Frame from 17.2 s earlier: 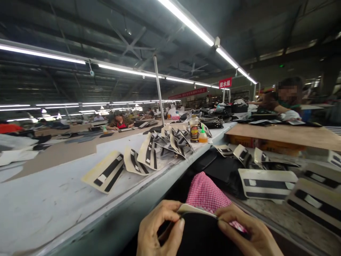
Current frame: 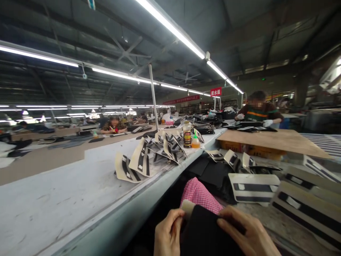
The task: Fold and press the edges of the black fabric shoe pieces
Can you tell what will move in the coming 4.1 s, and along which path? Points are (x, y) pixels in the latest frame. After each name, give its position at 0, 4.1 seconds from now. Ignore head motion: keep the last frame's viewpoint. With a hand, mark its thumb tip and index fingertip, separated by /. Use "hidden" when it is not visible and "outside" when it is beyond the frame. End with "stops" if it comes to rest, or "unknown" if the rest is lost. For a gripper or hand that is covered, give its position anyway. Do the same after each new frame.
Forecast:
black fabric piece: (207, 233) (189, 235)
left hand: (180, 215)/(186, 218) (172, 206)/(176, 212)

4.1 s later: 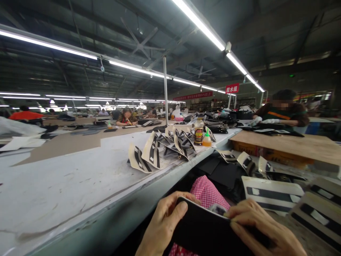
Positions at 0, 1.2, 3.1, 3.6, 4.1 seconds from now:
black fabric piece: (205, 231) (204, 220) (227, 246) (228, 247) (222, 242)
cream panel with black stripes: (200, 206) (205, 201) (212, 233) (215, 232) (210, 221)
right hand: (233, 220)/(235, 230) (219, 211)/(214, 206) (233, 219)/(238, 230) (229, 220)/(243, 231) (222, 211)/(232, 221)

